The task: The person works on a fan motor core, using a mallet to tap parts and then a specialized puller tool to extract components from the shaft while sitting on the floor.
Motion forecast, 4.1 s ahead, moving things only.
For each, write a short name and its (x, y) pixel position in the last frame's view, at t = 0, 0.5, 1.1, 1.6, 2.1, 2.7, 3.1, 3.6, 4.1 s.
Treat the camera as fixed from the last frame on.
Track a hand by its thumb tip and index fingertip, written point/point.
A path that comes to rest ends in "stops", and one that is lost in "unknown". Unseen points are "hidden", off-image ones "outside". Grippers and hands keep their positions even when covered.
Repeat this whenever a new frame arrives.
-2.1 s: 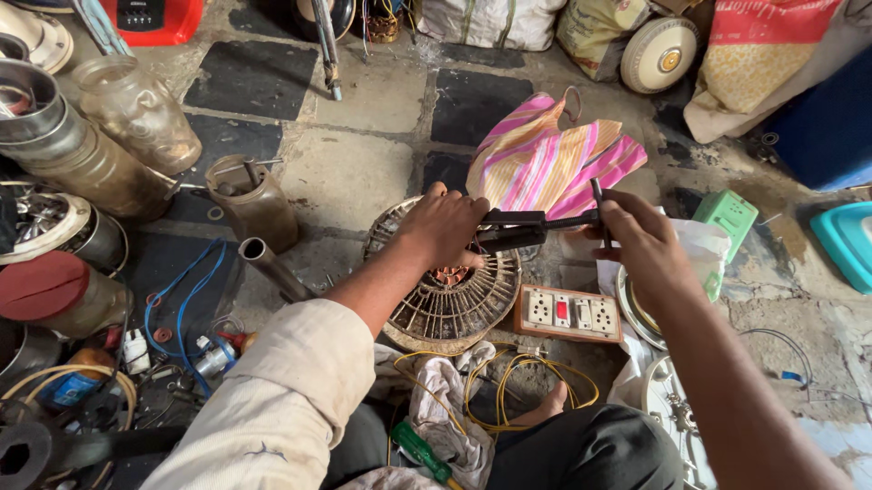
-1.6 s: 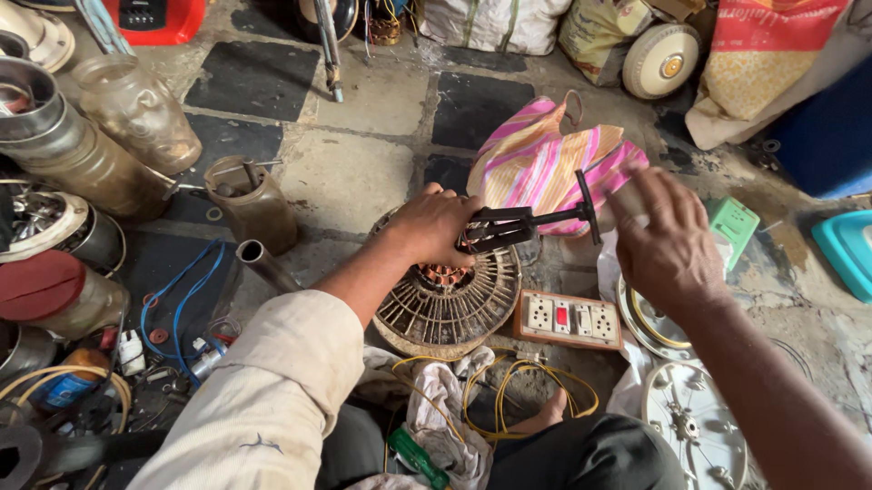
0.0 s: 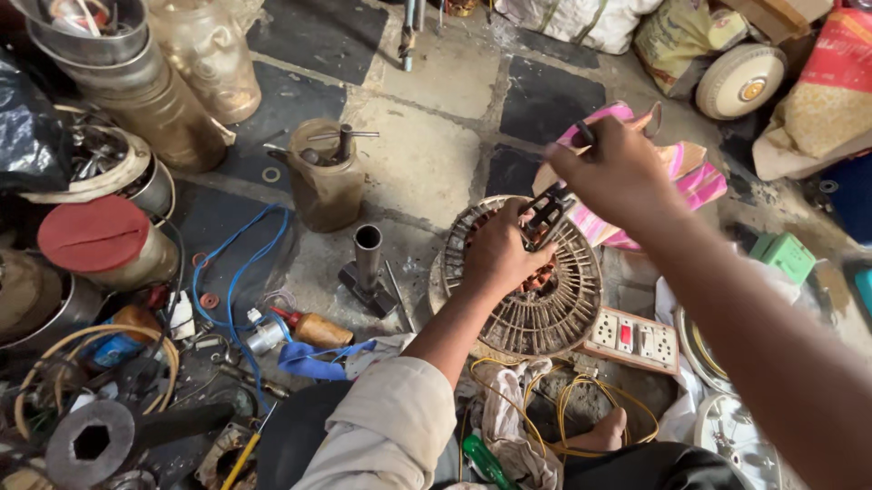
black metal bearing puller with T-handle: (557, 203) (560, 208) (537, 226) (562, 211) (558, 210) (547, 212) (580, 233) (624, 295) (622, 330)
fan motor stator with copper windings and shaft: (527, 269) (529, 273) (533, 275) (531, 278) (524, 278) (524, 274) (491, 240) (525, 289) (536, 292)
left hand: (556, 246)/(531, 208) (554, 246)/(532, 213) (566, 244)/(535, 216) (556, 251)/(539, 220) (552, 245)/(532, 220) (552, 245)/(531, 219) (563, 248)/(540, 228) (533, 286)/(564, 249) (542, 328)/(581, 276)
right hand: (556, 151)/(584, 153) (558, 153)/(587, 152) (547, 148)/(591, 140) (582, 132)/(575, 159) (579, 171)/(589, 132) (574, 205)/(576, 122) (637, 219)/(638, 188) (692, 330)/(689, 320) (665, 338)/(658, 339)

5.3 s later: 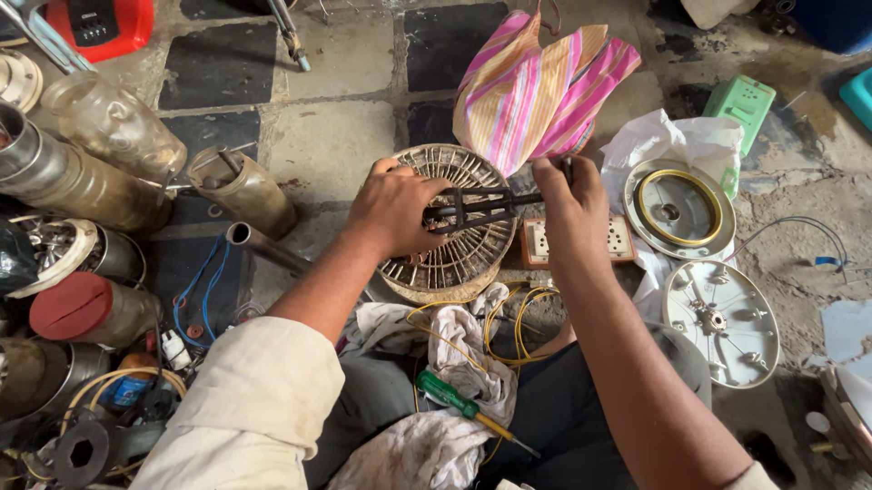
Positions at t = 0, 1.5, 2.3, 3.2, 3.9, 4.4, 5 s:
black metal bearing puller with T-handle: (496, 204) (492, 193) (477, 193) (549, 193) (487, 203) stops
fan motor stator with copper windings and shaft: (422, 218) (417, 200) (390, 214) (376, 212) (394, 215) (401, 216) (440, 244)
left hand: (442, 243)/(448, 192) (434, 230)/(443, 172) (398, 218)/(391, 150) (342, 178)/(345, 187) (358, 156)/(360, 166) (369, 158)/(370, 161) (409, 201)/(409, 210)
right hand: (545, 171)/(547, 168) (553, 175)/(542, 184) (555, 167)/(544, 188) (635, 189)/(629, 201) (556, 194)/(551, 210) (534, 202)/(529, 202) (525, 280)/(484, 207)

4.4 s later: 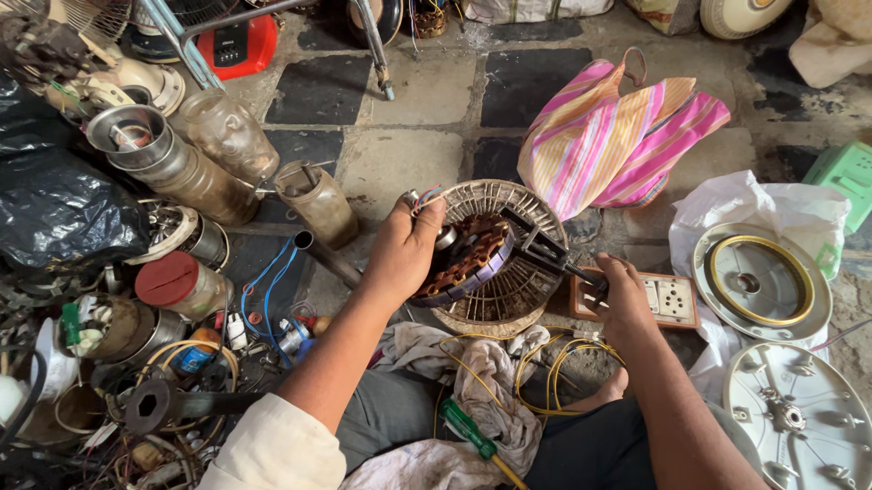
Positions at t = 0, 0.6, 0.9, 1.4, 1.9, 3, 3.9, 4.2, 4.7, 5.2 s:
black metal bearing puller with T-handle: (549, 255) (552, 266) (552, 266) (552, 266) (552, 266) (552, 266) (561, 270) (574, 268) (634, 308) (574, 302)
fan motor stator with copper windings and shaft: (461, 259) (493, 298) (520, 317) (523, 317) (520, 319) (461, 280) (483, 261) (488, 256) (485, 263) (481, 272)
left hand: (439, 200)/(440, 200) (470, 251)/(469, 258) (492, 281)/(489, 270) (493, 323)/(495, 289) (486, 316)/(483, 301) (442, 260)/(436, 236) (493, 211)/(472, 207) (496, 209)/(485, 198) (510, 218)/(505, 207) (508, 217)/(506, 209)
right hand: (606, 259)/(601, 257) (576, 356)/(547, 265) (592, 359)/(515, 291) (574, 369)/(526, 296) (567, 367)/(524, 301) (465, 328)/(501, 308) (616, 285)/(625, 289) (629, 276)/(615, 279) (697, 325)/(680, 312) (632, 319)/(620, 305)

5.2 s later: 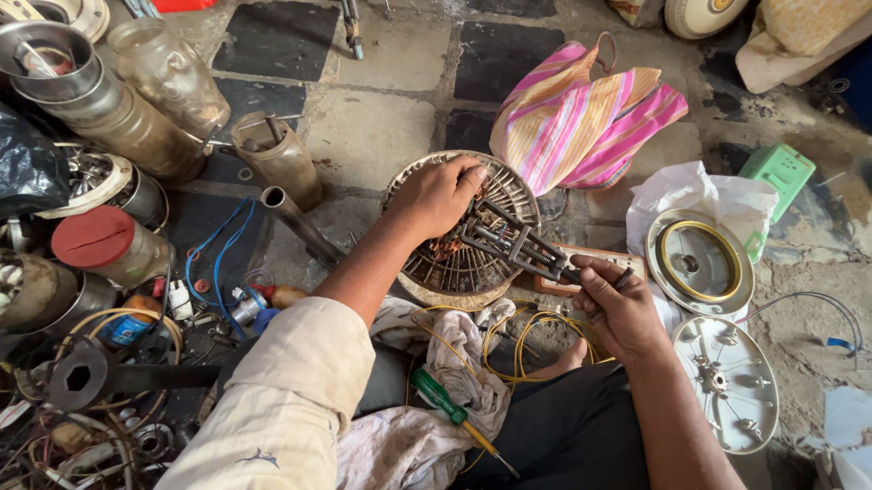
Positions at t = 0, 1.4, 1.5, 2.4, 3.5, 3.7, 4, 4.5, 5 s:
black metal bearing puller with T-handle: (540, 255) (522, 262) (520, 262) (529, 249) (537, 246) (537, 249) (543, 240) (537, 230) (544, 219)
fan motor stator with copper windings and shaft: (452, 226) (456, 221) (455, 221) (462, 222) (462, 218) (465, 220) (468, 217) (460, 206) (462, 202)
left hand: (482, 170)/(479, 164) (478, 174)/(480, 168) (479, 174)/(481, 167) (461, 249)/(502, 212) (458, 240)/(501, 207) (466, 239)/(503, 204) (471, 238)/(506, 202) (467, 234)/(496, 197) (483, 239)/(498, 185)
right hand: (589, 274)/(577, 262) (561, 296)/(561, 279) (559, 298)/(558, 281) (599, 304)/(595, 288) (632, 288)/(609, 281) (621, 300)/(620, 271) (647, 281)/(615, 282) (629, 272)/(605, 268) (623, 246)/(618, 230)

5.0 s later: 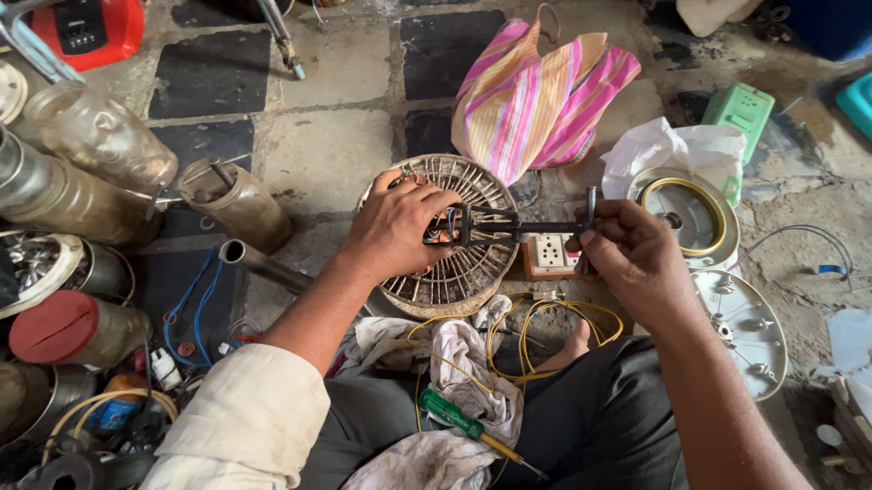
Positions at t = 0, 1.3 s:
right hand: (589, 235)/(582, 219) (571, 234)/(566, 223)

